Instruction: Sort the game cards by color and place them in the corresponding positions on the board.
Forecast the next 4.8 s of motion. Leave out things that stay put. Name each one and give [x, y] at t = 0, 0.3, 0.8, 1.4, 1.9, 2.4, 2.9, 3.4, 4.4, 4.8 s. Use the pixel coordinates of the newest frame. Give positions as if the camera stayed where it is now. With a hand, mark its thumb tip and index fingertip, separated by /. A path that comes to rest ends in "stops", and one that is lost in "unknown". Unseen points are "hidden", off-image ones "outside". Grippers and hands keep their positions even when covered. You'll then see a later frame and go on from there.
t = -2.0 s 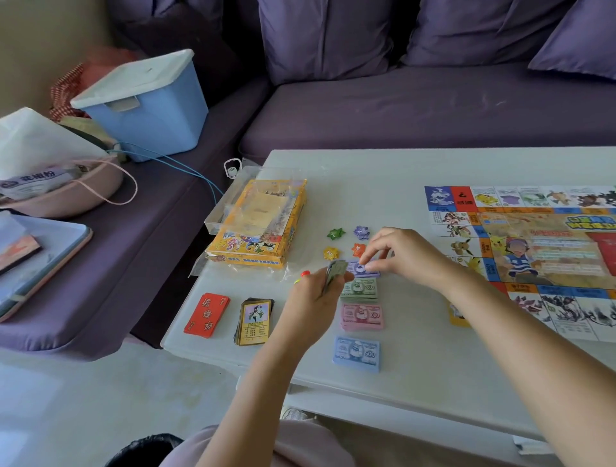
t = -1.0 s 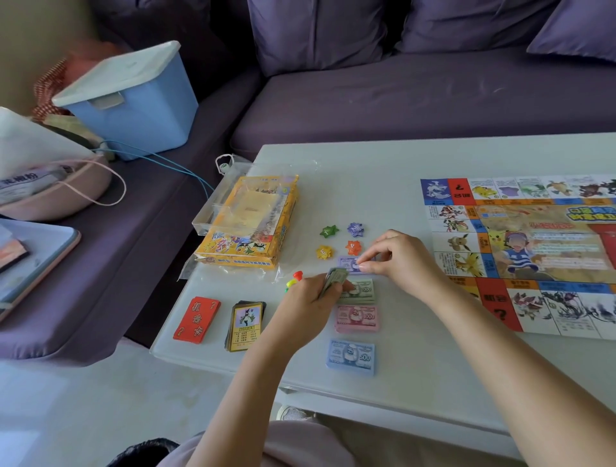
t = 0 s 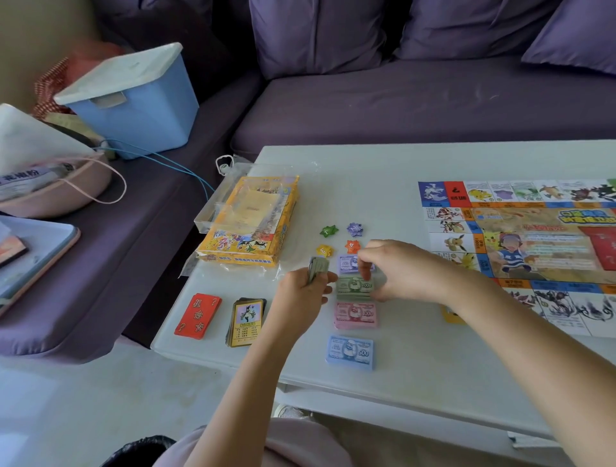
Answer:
bunch of mixed play money: [318, 269] [322, 269] [319, 269] [305, 259] [303, 255] [308, 255] [327, 270] [333, 278] [319, 262] [317, 260]
few green play banknotes: hidden hidden hidden hidden hidden [340, 258] [382, 270] [361, 286] [353, 259] [356, 261]
left hand: [321, 273]/[337, 278] [323, 276]/[339, 281] [321, 272]/[339, 279] [307, 254]/[330, 245] [311, 255]/[322, 243] [328, 258]/[336, 253] [344, 278]/[339, 273] [354, 288]/[355, 279] [335, 266]/[342, 258] [347, 265]/[349, 257]
right hand: [361, 296]/[362, 279] [362, 298]/[361, 280] [364, 268]/[365, 261] [365, 262]/[376, 249] [350, 239]/[360, 244] [345, 258]/[347, 261] [385, 255]/[373, 256] [354, 268]/[352, 252] [367, 268]/[368, 267] [367, 268]/[367, 260]

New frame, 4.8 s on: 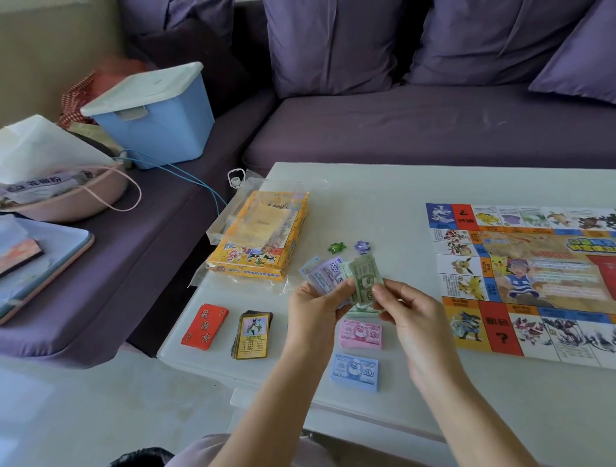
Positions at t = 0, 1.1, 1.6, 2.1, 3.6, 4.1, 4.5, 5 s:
bunch of mixed play money: [325, 276] [374, 297] [318, 294] [326, 299] [330, 294] [332, 290] [319, 278] [323, 277]
few green play banknotes: [364, 279] [407, 309] [364, 298] [364, 305] hidden [365, 306] stops
purple play banknote: hidden hidden hidden hidden [337, 293] [384, 282] [397, 272] [362, 277]
left hand: [354, 282]/[356, 275] [382, 290]/[402, 298] [323, 288]/[337, 289] [331, 296]/[343, 299] [344, 284]/[353, 287] [334, 287]/[350, 280] [321, 277]/[331, 268] [323, 275]/[334, 270]
right hand: [374, 287]/[375, 278] [422, 313]/[424, 311] [374, 290]/[374, 287] [370, 297]/[371, 295] [345, 297]/[356, 297] [380, 289]/[376, 247] [404, 256]/[390, 254] [366, 268]/[372, 267]

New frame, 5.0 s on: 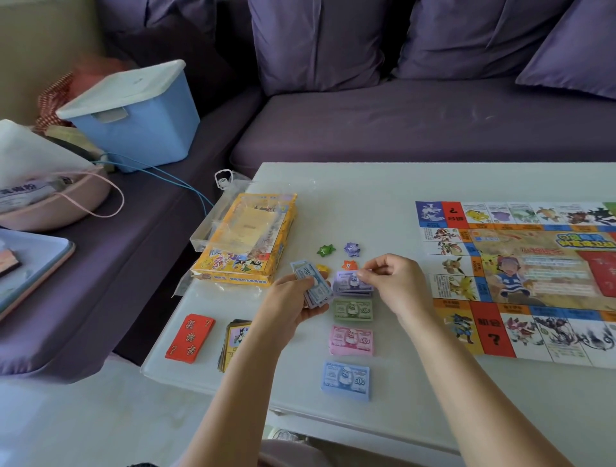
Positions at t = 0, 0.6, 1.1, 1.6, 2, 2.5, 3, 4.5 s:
bunch of mixed play money: [312, 283] [315, 285] [314, 285] [314, 286] [313, 278] [330, 295] [312, 316] [303, 331]
blue play banknote: hidden hidden hidden hidden [315, 278] [359, 290] [365, 314] [348, 381]
left hand: [312, 281]/[323, 275] [315, 283]/[327, 278] [314, 283]/[326, 279] [315, 284]/[326, 280] [317, 276]/[326, 271] [350, 302]/[357, 288] [318, 315]/[327, 312] [306, 327]/[314, 328]
right hand: [356, 271]/[362, 270] [356, 270]/[363, 270] [350, 286]/[352, 277] [347, 292]/[348, 285] [338, 271]/[345, 271] [359, 295]/[362, 292] [379, 304]/[374, 311] [348, 348]/[349, 334]

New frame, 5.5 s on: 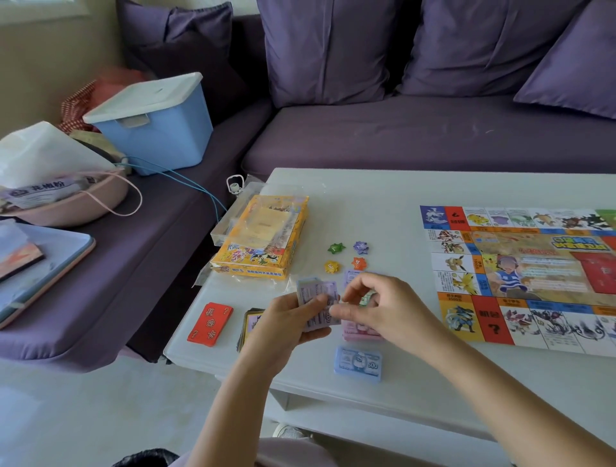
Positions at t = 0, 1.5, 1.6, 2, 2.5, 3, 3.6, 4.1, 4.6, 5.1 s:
bunch of mixed play money: [317, 302] [332, 262] [321, 259] [327, 272] [327, 274] [330, 273] [326, 273] [325, 287] [313, 277] [341, 295]
few purple play banknotes: [322, 301] [365, 254] [372, 244] [360, 269] [362, 275] stops
pink play banknote: hidden hidden hidden hidden hidden hidden hidden hidden [315, 277] [368, 304]
left hand: [324, 298]/[334, 299] [342, 255]/[351, 253] [323, 250]/[338, 251] [328, 269]/[343, 268] [328, 272]/[340, 271] [330, 271]/[346, 271] [327, 270]/[343, 271] [326, 281]/[341, 290] [318, 273]/[334, 275] [371, 314]/[362, 313]
right hand: [330, 310]/[345, 304] [373, 261]/[373, 251] [379, 252]/[380, 243] [362, 275]/[361, 265] [372, 287]/[365, 269] [370, 287]/[364, 267] [366, 284]/[362, 269] [355, 307]/[362, 285] [343, 283]/[357, 275] [367, 280]/[364, 262]

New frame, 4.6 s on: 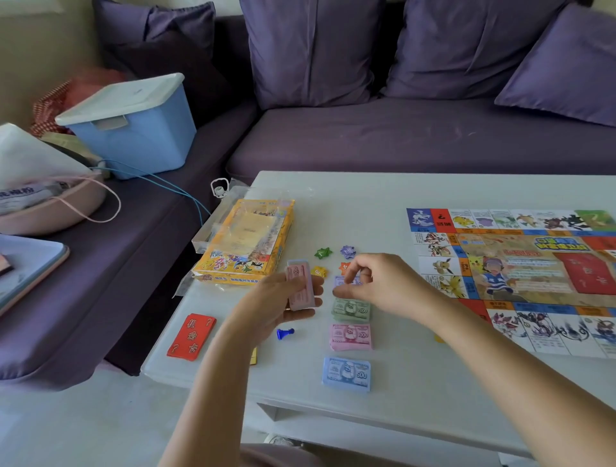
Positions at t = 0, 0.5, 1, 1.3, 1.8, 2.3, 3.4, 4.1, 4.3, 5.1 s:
bunch of mixed play money: [299, 285] [328, 304] [305, 321] [307, 327] [309, 327] [311, 313] [304, 303] [311, 298] [314, 301] [320, 300]
pink play banknote: [300, 285] [355, 314] [363, 327] [354, 332] stops
green play banknote: hidden hidden hidden hidden [309, 327] [335, 311] [382, 274] [351, 308] stops
left hand: [305, 280]/[321, 283] [359, 323]/[349, 322] [307, 307]/[325, 321] [309, 312]/[326, 327] [311, 313]/[328, 329] [338, 309]/[339, 313] [307, 301]/[312, 301] [307, 297]/[317, 296] [312, 298]/[320, 299] [318, 298]/[324, 300]
right hand: [329, 290]/[344, 282] [354, 288]/[351, 269] [375, 312]/[381, 308] [370, 317]/[377, 315] [376, 325]/[378, 327] [332, 328]/[347, 322] [377, 267]/[358, 264] [340, 293]/[332, 284] [344, 300]/[336, 290] [351, 310]/[350, 305]

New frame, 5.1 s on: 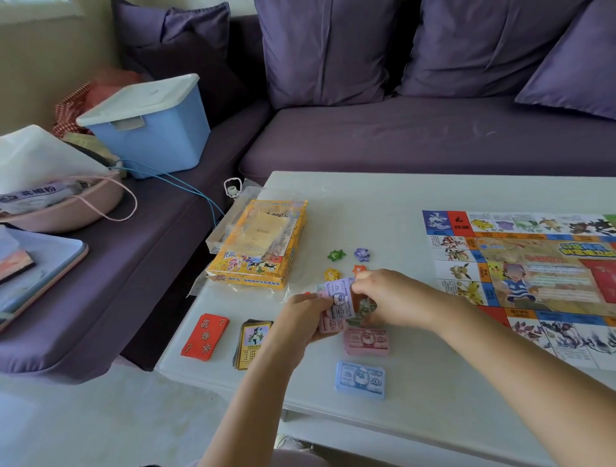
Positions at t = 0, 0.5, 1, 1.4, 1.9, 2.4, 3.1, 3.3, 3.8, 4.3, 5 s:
bunch of mixed play money: [333, 303] [325, 285] [330, 283] [332, 282] [326, 270] [328, 269] [314, 290] [315, 294] [316, 299] [315, 317] [320, 324]
purple play banknote: [337, 298] [348, 280] [366, 280] [366, 284] [372, 290] stops
few pink play banknotes: hidden hidden [335, 284] [337, 283] [332, 271] [363, 283] [352, 301] [355, 302] [360, 301] [372, 329] [368, 342]
left hand: [331, 302]/[337, 303] [338, 285]/[345, 277] [325, 280]/[333, 279] [327, 280]/[338, 279] [320, 269]/[331, 263] [351, 282]/[359, 276] [350, 303]/[349, 292] [345, 301]/[346, 296] [344, 304]/[343, 300] [320, 311]/[334, 320] [327, 319]/[341, 330]
right hand: [365, 314]/[364, 310] [344, 282]/[346, 280] [364, 279]/[366, 271] [367, 289]/[364, 279] [360, 263]/[364, 266] [367, 277]/[362, 280] [362, 302]/[359, 295] [366, 302]/[363, 298] [369, 299]/[366, 298] [374, 314]/[363, 310] [366, 356]/[366, 339]

